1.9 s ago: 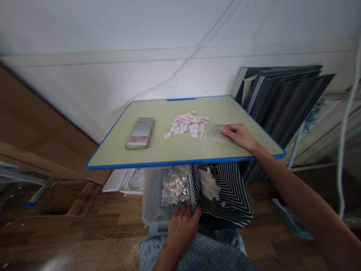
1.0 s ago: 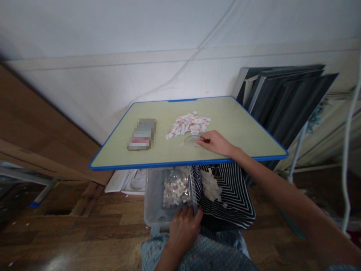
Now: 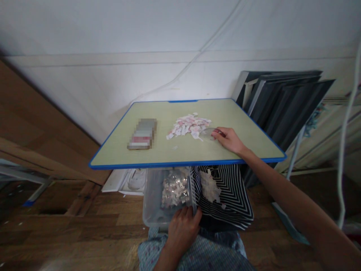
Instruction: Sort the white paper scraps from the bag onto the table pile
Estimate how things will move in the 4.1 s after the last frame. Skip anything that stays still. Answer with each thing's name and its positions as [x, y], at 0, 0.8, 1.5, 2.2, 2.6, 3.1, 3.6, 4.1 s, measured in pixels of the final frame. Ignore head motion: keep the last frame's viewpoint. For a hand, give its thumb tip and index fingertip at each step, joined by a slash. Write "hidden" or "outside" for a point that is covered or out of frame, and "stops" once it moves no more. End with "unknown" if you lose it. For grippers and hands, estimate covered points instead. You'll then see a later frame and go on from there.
clear plastic protractor: [209, 134] [209, 141] [210, 149] [215, 154] [215, 153] [212, 153] [210, 140] [213, 154]
right hand: [212, 134]/[216, 140] [213, 138]/[220, 145] [211, 147]/[219, 151] [214, 152]/[221, 153] [214, 150]/[223, 152] [213, 151]/[221, 154] [212, 138]/[214, 145] [214, 152]/[224, 154]

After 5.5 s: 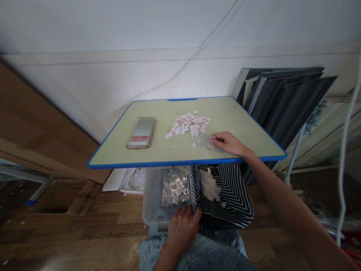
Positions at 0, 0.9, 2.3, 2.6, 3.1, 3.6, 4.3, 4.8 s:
clear plastic protractor: [206, 142] [208, 139] [211, 147] [213, 148] [210, 135] [206, 138] [205, 136] [209, 131]
right hand: [210, 141]/[220, 145] [211, 137]/[215, 141] [212, 146]/[217, 147] [213, 147]/[219, 148] [213, 135]/[217, 138] [210, 141]/[214, 144] [209, 139]/[210, 142] [213, 134]/[212, 136]

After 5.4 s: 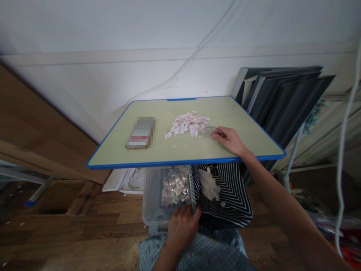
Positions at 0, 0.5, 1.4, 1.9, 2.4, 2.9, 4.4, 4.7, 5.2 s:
clear plastic protractor: [209, 132] [206, 135] [203, 138] [175, 145] [168, 155] [168, 157] [214, 128] stops
right hand: [213, 135]/[213, 138] [211, 137]/[211, 141] [208, 141]/[211, 145] [181, 147]/[183, 151] [173, 155]/[176, 157] [173, 157]/[177, 159] [217, 129]/[220, 132] stops

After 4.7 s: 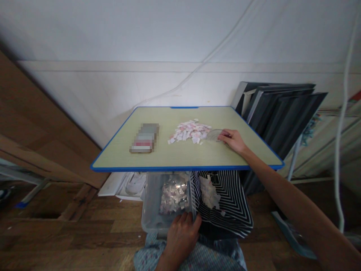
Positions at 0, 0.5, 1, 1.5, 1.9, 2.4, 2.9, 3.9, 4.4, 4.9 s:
clear plastic protractor: [214, 135] [215, 134] [215, 135] [213, 137] [215, 138] [213, 138] [212, 139] [214, 140] [215, 141] [209, 144]
right hand: [218, 136]/[221, 139] [219, 135]/[220, 139] [219, 137]/[221, 141] [216, 139]/[219, 143] [218, 139]/[221, 142] [216, 140]/[222, 143] [217, 140]/[221, 143] [219, 140]/[222, 144] [218, 141]/[222, 145] [213, 145]/[219, 148]

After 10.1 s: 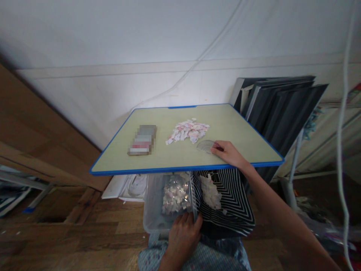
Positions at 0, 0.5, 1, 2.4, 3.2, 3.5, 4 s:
clear plastic protractor: [207, 147] [180, 159] [179, 159] [188, 158] stops
right hand: [211, 149]/[215, 153] [184, 160]/[189, 162] [184, 160]/[189, 163] [193, 160]/[199, 162] stops

